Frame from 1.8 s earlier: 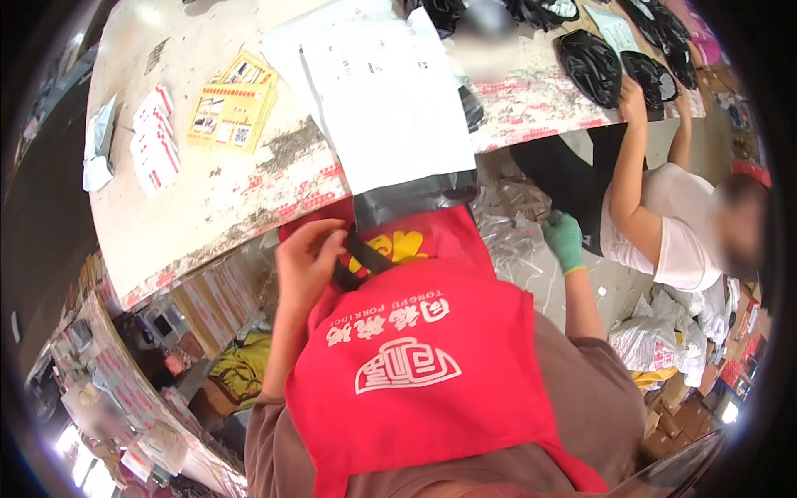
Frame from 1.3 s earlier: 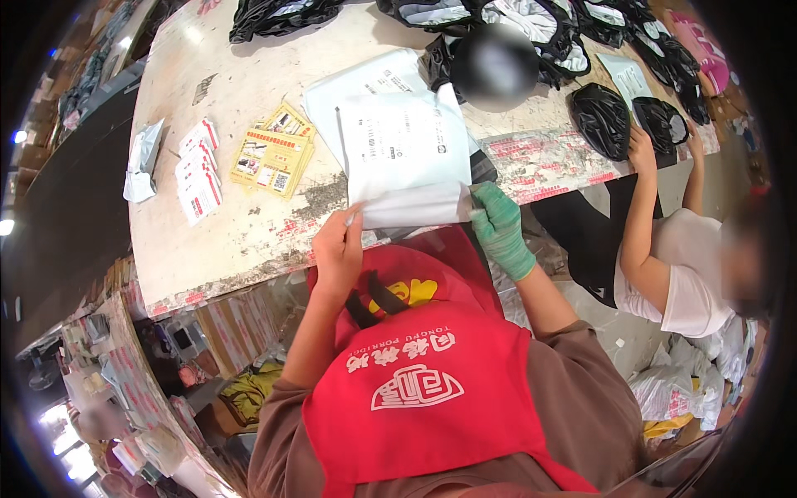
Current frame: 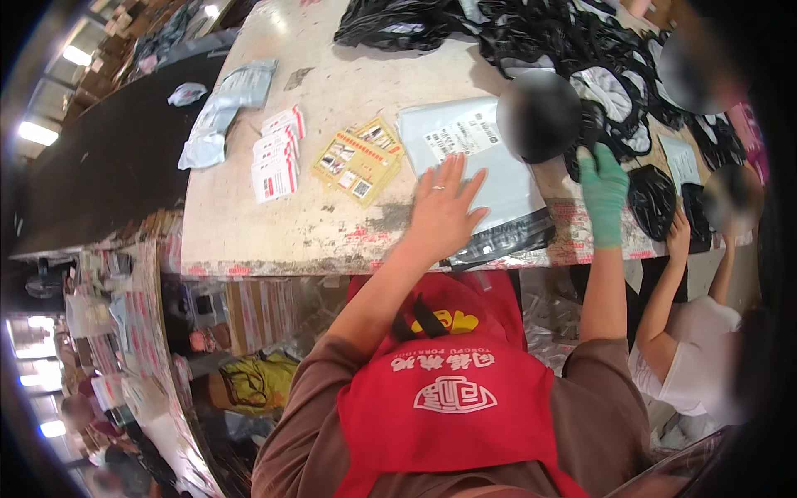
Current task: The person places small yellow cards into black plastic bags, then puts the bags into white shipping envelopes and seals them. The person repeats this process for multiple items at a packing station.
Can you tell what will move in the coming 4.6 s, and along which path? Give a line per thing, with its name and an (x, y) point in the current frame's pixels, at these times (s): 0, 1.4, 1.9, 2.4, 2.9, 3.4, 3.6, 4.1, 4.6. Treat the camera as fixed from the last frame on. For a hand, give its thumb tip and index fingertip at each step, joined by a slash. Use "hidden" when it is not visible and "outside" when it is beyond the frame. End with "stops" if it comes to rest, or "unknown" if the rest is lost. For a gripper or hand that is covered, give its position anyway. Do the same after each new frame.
black plastic bag with gray lining: (583, 134) (466, 159) (466, 159) (466, 159) (466, 159) (466, 159) (466, 159) (466, 159) (462, 214)
yellow card: hidden (446, 211) (468, 211) (467, 208) (463, 206) (465, 285) (483, 264) (493, 235) (492, 209)
white and red card: hidden hidden hidden (291, 193) (313, 253) (449, 256) hidden hidden hidden
left hand: (481, 208)/(481, 172) (380, 182)/(366, 152) (311, 123)/(295, 105) (306, 210)/(286, 183) (312, 272)/(310, 252) (435, 255)/(443, 237) (454, 243)/(460, 230) (471, 269)/(479, 240) (432, 208)/(447, 172)
right hand: (581, 149)/(588, 146) (461, 214)/(463, 204) (482, 217)/(485, 210) (482, 213)/(484, 203) (481, 213)/(482, 198) (473, 263)/(472, 261) (516, 254)/(476, 232) (486, 255)/(476, 236) (492, 223)/(480, 187)

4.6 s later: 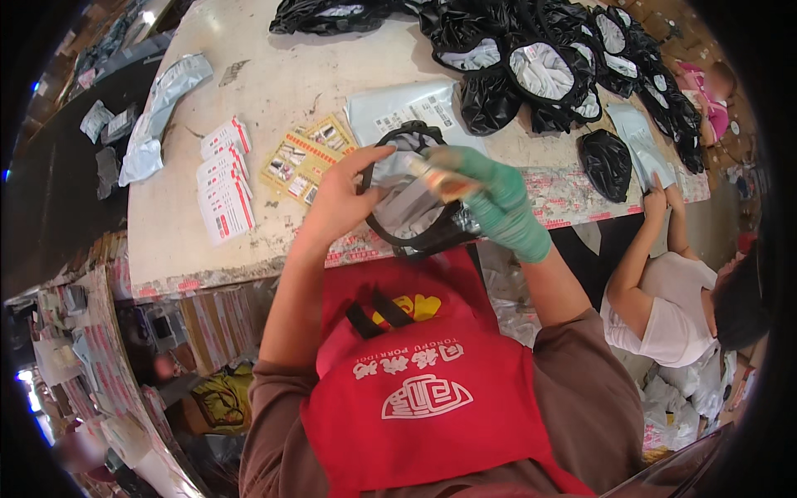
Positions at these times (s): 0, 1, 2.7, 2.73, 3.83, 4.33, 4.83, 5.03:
white shipping envelope: (408, 122) (408, 122) (419, 148) (414, 146) (424, 162) (418, 190) (414, 179) (409, 185)
black plastic bag with gray lining: (413, 193) (507, 190) hidden hidden hidden hidden hidden hidden
left hand: (380, 191)/(393, 152) (444, 210)/(447, 171) (423, 231)/(421, 232) (419, 231)/(417, 233) (394, 256)/(393, 271) (339, 269)/(340, 250) (358, 210)/(356, 190) (361, 208)/(350, 189)
right hand: (447, 197)/(431, 161) (514, 190)/(522, 159) (421, 189)/(424, 170) (419, 190)/(420, 168) (412, 258)/(411, 243) (549, 284)/(551, 273) (467, 208)/(470, 212) (456, 202)/(452, 196)

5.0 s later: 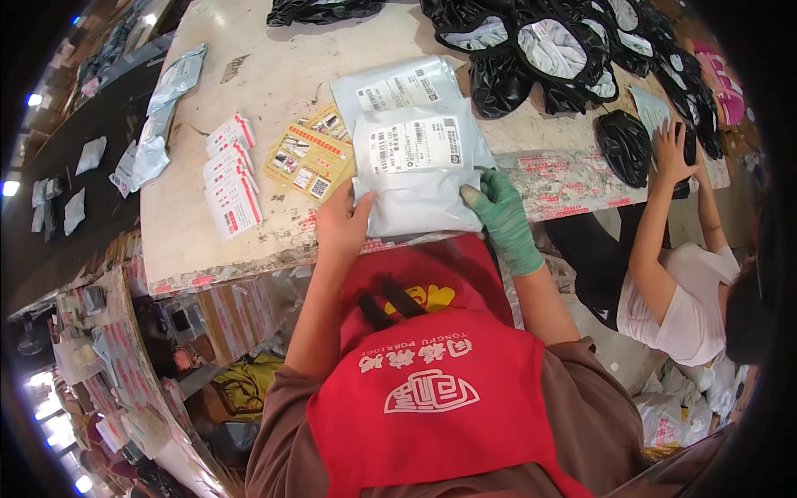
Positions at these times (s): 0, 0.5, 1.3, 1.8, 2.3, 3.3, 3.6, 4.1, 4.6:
white shipping envelope: (417, 172) (318, 146) hidden hidden hidden hidden hidden hidden hidden
black plastic bag with gray lining: (499, 83) (499, 83) (454, 159) (463, 164) (450, 179) (457, 154) stops
yellow card: hidden hidden (308, 166) (308, 166) (308, 166) (376, 231) (399, 218) (404, 226) (490, 213)
white and red card: hidden hidden hidden hidden (231, 215) (231, 215) (259, 240) (380, 229) hidden
left hand: (368, 198)/(357, 179) (301, 181)/(298, 161) (441, 176)/(421, 117) (425, 217)/(430, 189) (391, 173)/(392, 158) (330, 239)/(332, 216) (284, 266)/(258, 234) (355, 228)/(361, 215) (481, 236)/(487, 221)
right hand: (466, 189)/(462, 181) (470, 178)/(477, 150) (474, 220)/(483, 185) (517, 143)/(506, 117) (493, 158)/(479, 132) (398, 244)/(389, 223) (422, 218)/(421, 212) (428, 221)/(424, 213) (487, 243)/(475, 207)

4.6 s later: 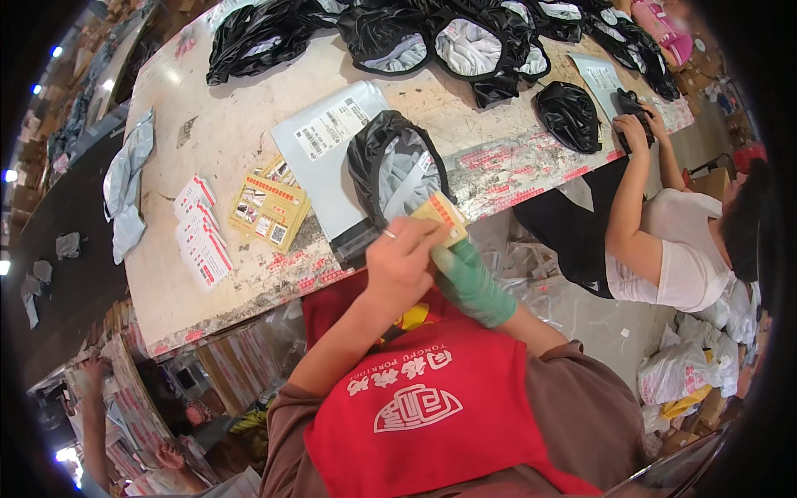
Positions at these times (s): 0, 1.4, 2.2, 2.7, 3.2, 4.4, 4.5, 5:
white shipping envelope: (334, 156) (334, 156) (334, 156) (334, 156) (371, 143) (393, 153) (389, 155) (387, 171)
black plastic bag with gray lining: (398, 171) (401, 174) (475, 176) (438, 205) (412, 228) hidden hidden hidden
left hand: (433, 243)/(436, 228) (413, 237)/(399, 182) (389, 217)/(385, 178) (384, 208)/(388, 190) (364, 209)/(350, 188) (370, 242)/(363, 232) (364, 249)/(359, 237) (371, 273)/(373, 273)
right hand: (441, 249)/(426, 216) (401, 318)/(371, 294) (482, 190)/(478, 162) (428, 229)/(424, 176) (397, 188)/(393, 165) (373, 197)/(373, 163) (396, 226)/(392, 194) (380, 262)/(377, 255)

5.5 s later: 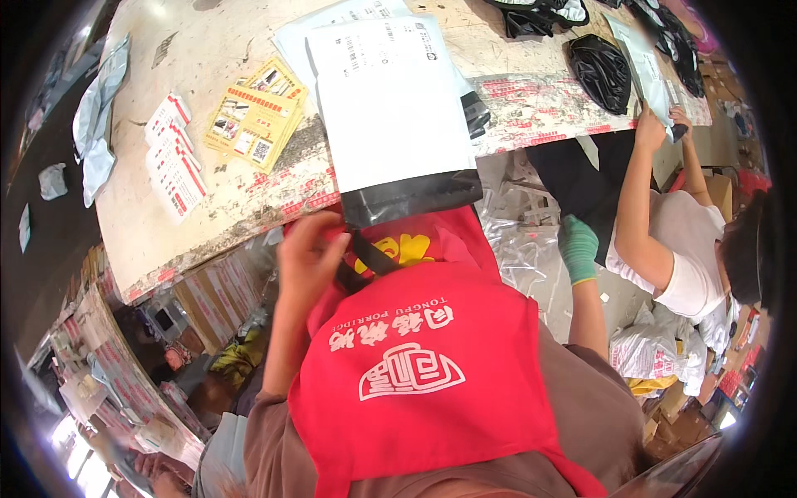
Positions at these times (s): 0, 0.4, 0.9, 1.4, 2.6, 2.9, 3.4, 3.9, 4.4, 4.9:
white shipping envelope: (392, 115) (382, 101) (381, 109) (202, 96) (99, 126) stops
black plastic bag with gray lining: (536, 10) (536, 10) (536, 10) (536, 10) (392, 88) (387, 66) stops
yellow card: hidden (253, 125) (253, 125) (253, 125) (253, 125) (253, 125) (254, 123) (257, 126) (292, 172) (285, 142)
white and red card: hidden hidden hidden hidden hidden hidden (179, 193) (179, 193) (179, 193) (228, 229)
left hand: (344, 236)/(336, 222) (338, 170)/(349, 147) (330, 138)/(323, 119) (189, 146)/(203, 119) (339, 104)/(358, 75) (260, 128)/(246, 111) (263, 124)/(255, 111) (268, 127)/(261, 112) (287, 167)/(288, 150) (234, 243)/(220, 224)
right hand: (560, 221)/(567, 218) (457, 150)/(452, 140) (443, 118)/(431, 106) (491, 50)/(496, 23) (453, 80)/(442, 59) (427, 98)/(426, 73) (396, 121)/(385, 89) (376, 139)/(361, 109) (341, 155)/(312, 130) (345, 126)/(344, 131)

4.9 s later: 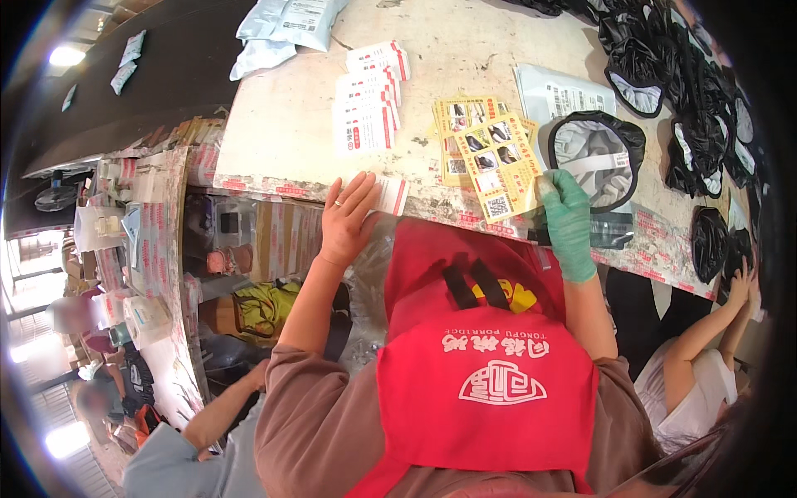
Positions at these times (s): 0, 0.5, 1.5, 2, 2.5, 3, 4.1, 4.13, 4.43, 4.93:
white shipping envelope: (560, 102) (560, 102) (560, 102) (560, 102) (560, 102) (601, 152) (598, 163) (599, 165) (618, 169) (725, 216)
black plastic bag with gray lining: (595, 161) (595, 161) (613, 157) (650, 217) (618, 243) (592, 245) hidden hidden hidden hidden
yellow card: (501, 167) (532, 227) hidden hidden hidden hidden hidden hidden hidden hidden
white and red card: (385, 195) (501, 197) hidden hidden hidden hidden hidden hidden hidden hidden
left hand: (376, 210)/(377, 186) (493, 190)/(498, 180) (579, 199)/(598, 169) (576, 202)/(591, 168) (572, 207)/(587, 196) (587, 204)/(600, 183) (549, 237)/(542, 245) (550, 236)/(542, 244) (532, 234)/(533, 228) (553, 452)/(728, 291)
right hand: (542, 185)/(535, 187) (553, 212)/(544, 194) (592, 194)/(596, 183) (645, 227)/(657, 197) (596, 263)/(617, 225) (585, 217)/(588, 211) (555, 147)/(563, 129) (555, 147)/(564, 129) (575, 236)/(581, 220) (659, 231)/(660, 226)

